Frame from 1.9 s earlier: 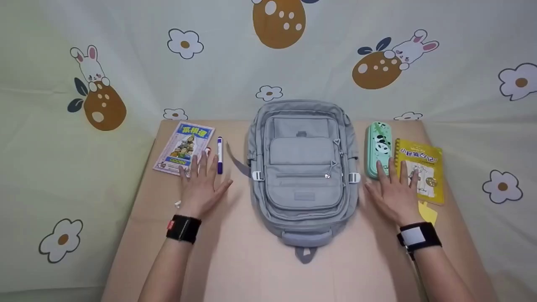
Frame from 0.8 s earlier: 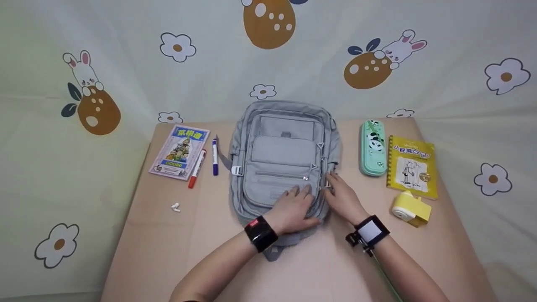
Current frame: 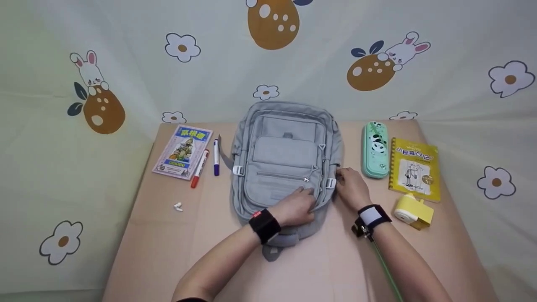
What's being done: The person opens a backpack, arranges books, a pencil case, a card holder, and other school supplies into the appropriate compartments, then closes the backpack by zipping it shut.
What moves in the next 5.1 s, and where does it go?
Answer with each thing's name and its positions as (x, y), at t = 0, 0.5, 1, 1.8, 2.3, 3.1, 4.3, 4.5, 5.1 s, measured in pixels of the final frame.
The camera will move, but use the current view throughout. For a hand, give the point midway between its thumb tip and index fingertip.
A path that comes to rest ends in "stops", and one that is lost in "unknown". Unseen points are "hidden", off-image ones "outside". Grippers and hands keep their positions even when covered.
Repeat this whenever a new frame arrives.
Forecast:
left hand: (307, 216) (308, 216) (310, 213) (284, 227) (283, 224) (287, 226) (278, 223) (279, 224) (284, 228)
right hand: (333, 180) (336, 181) (335, 204) (334, 210) (334, 215) (316, 232) (298, 234) (288, 232) (288, 232)

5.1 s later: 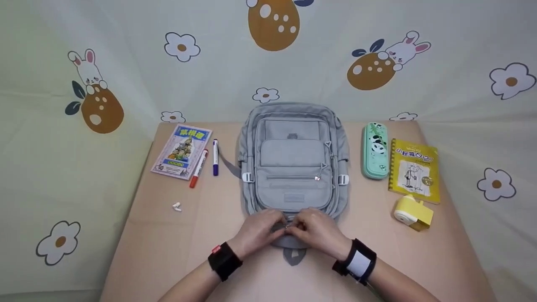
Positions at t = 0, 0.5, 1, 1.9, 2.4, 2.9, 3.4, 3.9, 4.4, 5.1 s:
left hand: (283, 229) (279, 230) (275, 229) (252, 224) (252, 225) (250, 226) (237, 216) (236, 216) (237, 216) (231, 199)
right hand: (287, 233) (313, 224) (314, 229) (314, 230) (286, 228) (281, 232) (282, 234) (270, 231) (263, 228) (263, 230)

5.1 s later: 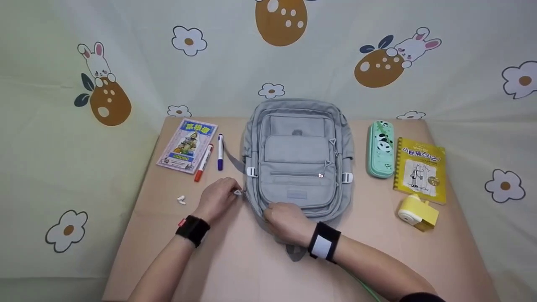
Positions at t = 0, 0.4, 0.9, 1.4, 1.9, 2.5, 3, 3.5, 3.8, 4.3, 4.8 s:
left hand: (235, 194) (235, 194) (234, 193) (235, 179) (237, 166) (237, 169) (257, 184) (282, 219) (282, 205) (278, 185) (279, 184)
right hand: (265, 225) (262, 220) (255, 214) (255, 214) (255, 215) (270, 225) (298, 224) (298, 220) (300, 208) (336, 177) (408, 166)

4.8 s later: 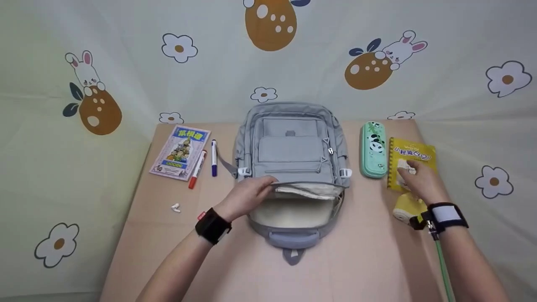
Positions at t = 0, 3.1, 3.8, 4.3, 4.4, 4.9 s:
yellow book: (413, 168) (413, 167) (418, 157) (407, 146) (405, 144) (393, 177)
left hand: (274, 188) (275, 193) (275, 192) (274, 185) (273, 182) (271, 169)
right hand: (400, 166) (420, 191) (436, 173) unknown

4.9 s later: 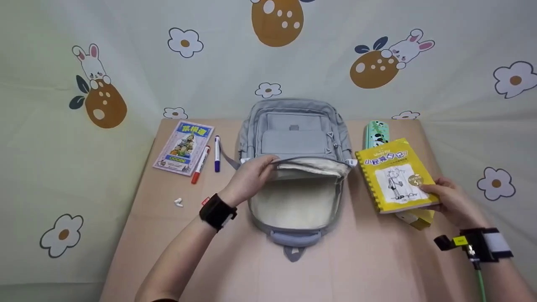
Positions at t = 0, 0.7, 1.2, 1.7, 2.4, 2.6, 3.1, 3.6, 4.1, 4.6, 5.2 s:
yellow book: (397, 176) (336, 204) (307, 186) (297, 184) stops
left hand: (275, 166) (275, 166) (275, 166) (275, 167) (275, 169) (275, 169) (276, 171) (275, 171) (275, 172) (275, 175) (205, 158)
right hand: (416, 186) (354, 203) (319, 179) (306, 168) (332, 187) (353, 182) (330, 173) (315, 176) stops

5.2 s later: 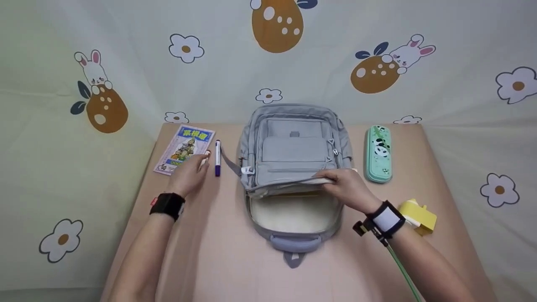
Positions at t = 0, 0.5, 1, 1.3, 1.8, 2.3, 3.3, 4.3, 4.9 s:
pink illustrated book: (185, 151) (185, 151) (185, 152) (184, 152) (179, 152) (179, 149) (210, 157) (228, 208) (278, 209)
left hand: (205, 163) (174, 167) (173, 169) (170, 170) (156, 172) (153, 162) (181, 177) (193, 215) (245, 215)
right hand: (313, 184) (314, 185) (313, 186) (313, 186) (313, 187) (312, 187) (318, 168) (318, 162) (317, 162)

